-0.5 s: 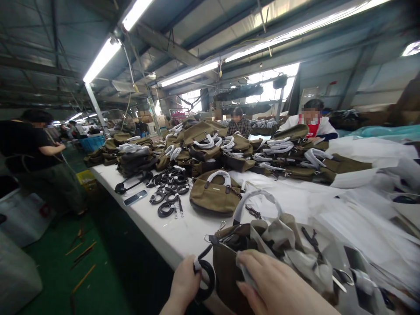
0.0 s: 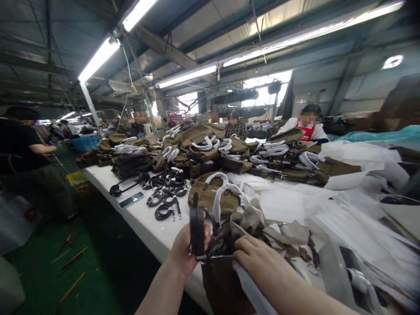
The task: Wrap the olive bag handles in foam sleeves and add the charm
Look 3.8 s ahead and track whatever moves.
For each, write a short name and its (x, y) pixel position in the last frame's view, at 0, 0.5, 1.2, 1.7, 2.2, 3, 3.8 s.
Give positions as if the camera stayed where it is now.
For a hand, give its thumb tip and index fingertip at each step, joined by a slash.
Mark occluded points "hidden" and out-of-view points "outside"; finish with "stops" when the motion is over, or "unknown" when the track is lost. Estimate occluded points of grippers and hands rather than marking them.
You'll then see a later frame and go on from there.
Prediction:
coiled black strap with white wrap: (197, 231) (240, 236) (244, 243) hidden hidden hidden hidden
olive handbag with foam-wrapped handles and exposed lining: (238, 273) (241, 275) (248, 280) (244, 276) (240, 271) (244, 272) (246, 263)
left hand: (204, 222)/(200, 231) (234, 232)/(239, 238) (254, 298)/(237, 296) (250, 302)/(233, 294) (244, 297)/(230, 295) (242, 306)/(232, 300) (224, 271)/(224, 241)
right hand: (248, 272)/(239, 271) (250, 240)/(247, 242) (246, 231)/(242, 239) (236, 275)/(238, 272) unknown

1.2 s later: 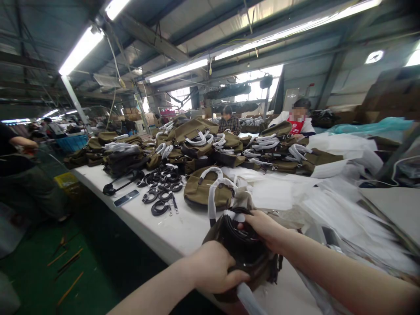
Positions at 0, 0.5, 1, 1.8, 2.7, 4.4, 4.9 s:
coiled black strap with white wrap: (238, 229) hidden hidden hidden hidden hidden (225, 230)
olive handbag with foam-wrapped handles and exposed lining: (241, 261) (238, 257) (235, 253) (238, 255) (240, 247) (229, 254) (226, 254)
left hand: (247, 275)/(232, 276) (243, 279)/(228, 275) (238, 275)/(226, 275) (237, 283)/(228, 279) (220, 255)/(219, 229) (240, 233)/(238, 233) (231, 216)/(231, 222)
right hand: (239, 218)/(236, 225) (231, 258)/(233, 255) unknown

